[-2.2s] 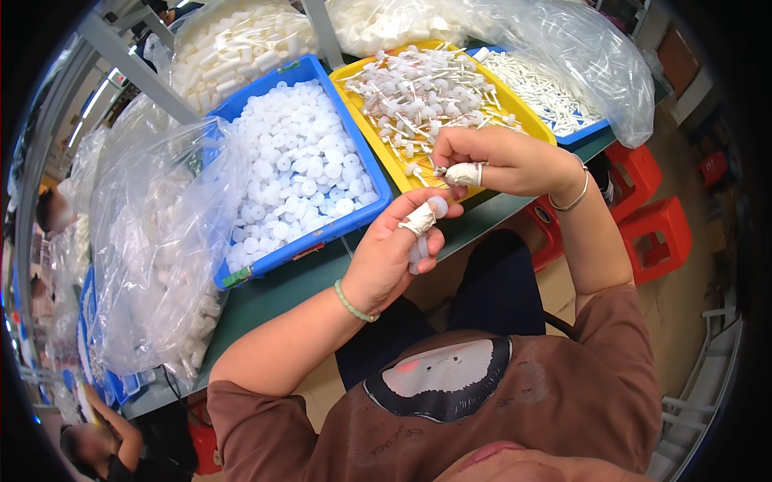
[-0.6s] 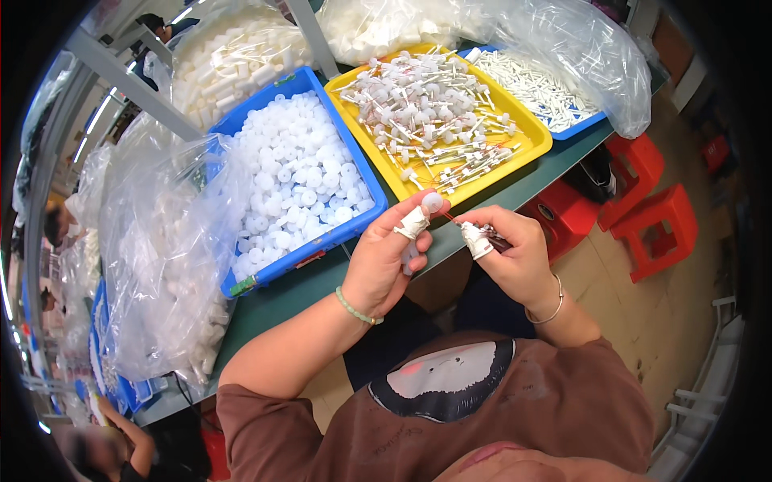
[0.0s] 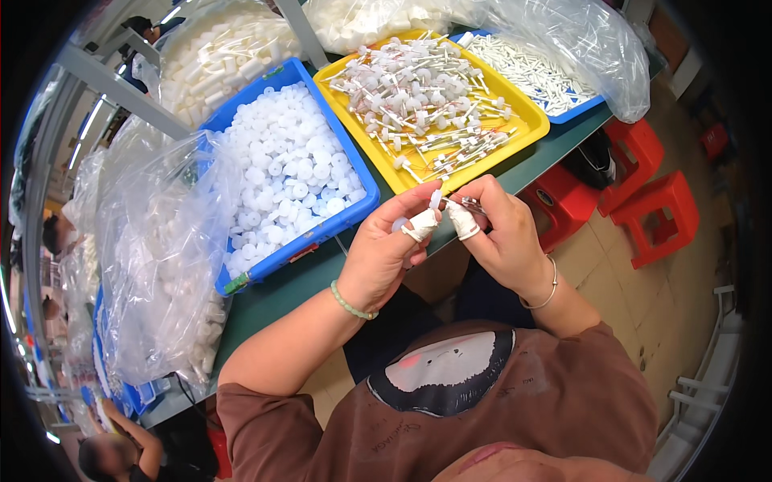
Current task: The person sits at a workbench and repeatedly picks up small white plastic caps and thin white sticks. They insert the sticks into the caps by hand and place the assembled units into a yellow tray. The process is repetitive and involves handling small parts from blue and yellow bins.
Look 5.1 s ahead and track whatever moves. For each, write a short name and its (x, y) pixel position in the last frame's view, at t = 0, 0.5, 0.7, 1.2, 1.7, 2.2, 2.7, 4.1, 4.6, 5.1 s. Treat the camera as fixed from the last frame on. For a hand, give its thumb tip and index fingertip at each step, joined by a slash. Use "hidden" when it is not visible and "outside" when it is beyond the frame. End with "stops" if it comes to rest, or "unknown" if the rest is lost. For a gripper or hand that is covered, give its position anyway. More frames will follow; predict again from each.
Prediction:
translucent white plastic cap: (435, 199) (435, 204) (437, 208) (427, 197) (425, 199) (425, 200) (418, 194) (418, 193) (417, 193) (427, 200)
thin white stick with collar and wire: (452, 202) (453, 208) (448, 216) (459, 188) (454, 209) (455, 208) (450, 195) (449, 196) (448, 195) (445, 203)
handful of white plastic caps: (399, 225) hidden hidden hidden (403, 242) (403, 244) (400, 242) (401, 243) (400, 241) (404, 246)
bunch of thin white wired sticks: (473, 206) (468, 206) (501, 162) (551, 87) (538, 89) (531, 85) (517, 181) (506, 202) (504, 197) (477, 226)
left hand: (432, 216)/(437, 189) (431, 215)/(438, 198) (429, 217)/(438, 203) (418, 199)/(425, 190) (411, 200)/(423, 187) (412, 200)/(423, 187) (402, 195)/(415, 183) (403, 193)/(414, 183) (399, 193)/(412, 182) (412, 203)/(420, 190)
right hand: (458, 217)/(462, 201) (455, 224)/(459, 213) (450, 221)/(457, 211) (542, 97)/(543, 86) (539, 95)/(537, 89) (531, 93)/(531, 88) (503, 181)/(491, 171) (481, 204)/(477, 189) (477, 203)/(470, 192) (464, 206)/(458, 195)

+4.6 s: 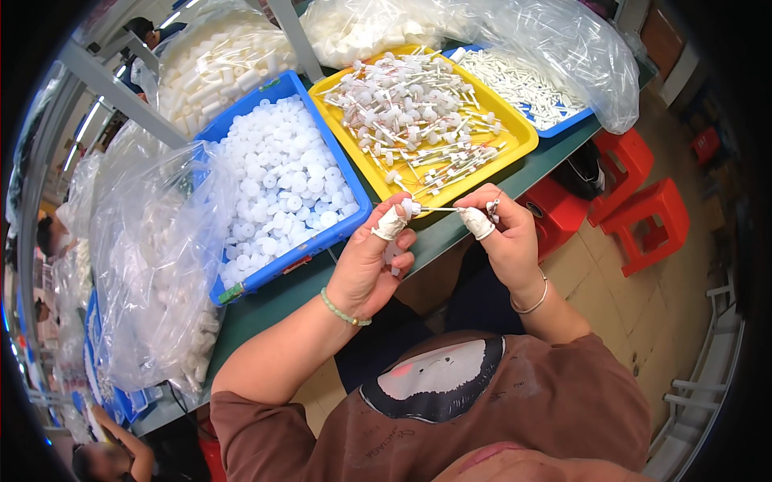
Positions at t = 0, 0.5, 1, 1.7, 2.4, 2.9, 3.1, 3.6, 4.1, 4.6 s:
thin white stick with collar and wire: hidden hidden hidden (441, 209) (447, 227) (449, 215) (447, 218) (445, 216) (437, 213) (433, 209)
handful of white plastic caps: (392, 254) (396, 259) (398, 256) (396, 260) (393, 253) (397, 251) (397, 250) (398, 250) (401, 260) (398, 271)
bunch of thin white wired sticks: (493, 211) (467, 239) (468, 208) (468, 218) (481, 240) (480, 231) (479, 233) (478, 231) (458, 226) (461, 223)
left hand: (392, 207)/(405, 196) (404, 217)/(412, 204) (404, 215)/(421, 204) (396, 211)/(421, 206) (392, 206)/(407, 198) (399, 207)/(409, 186) (399, 204)/(409, 186) (399, 206)/(410, 188) (412, 217)/(420, 202) (407, 217)/(416, 203)
right hand: (468, 217)/(461, 206) (454, 220)/(449, 209) (449, 203)/(432, 188) (455, 218)/(450, 206) (457, 237)/(454, 223) (460, 224)/(458, 211) (458, 225)/(457, 212) (458, 223)/(454, 210) (447, 227)/(443, 207) (435, 223)/(436, 212)

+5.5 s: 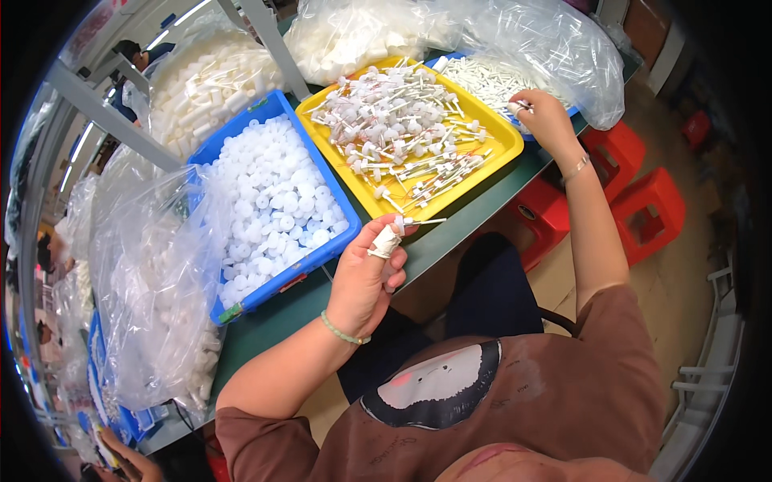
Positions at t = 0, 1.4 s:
bunch of thin white wired sticks: (525, 106) (465, 225)
right hand: (518, 107)/(515, 101) (454, 225)/(446, 215)

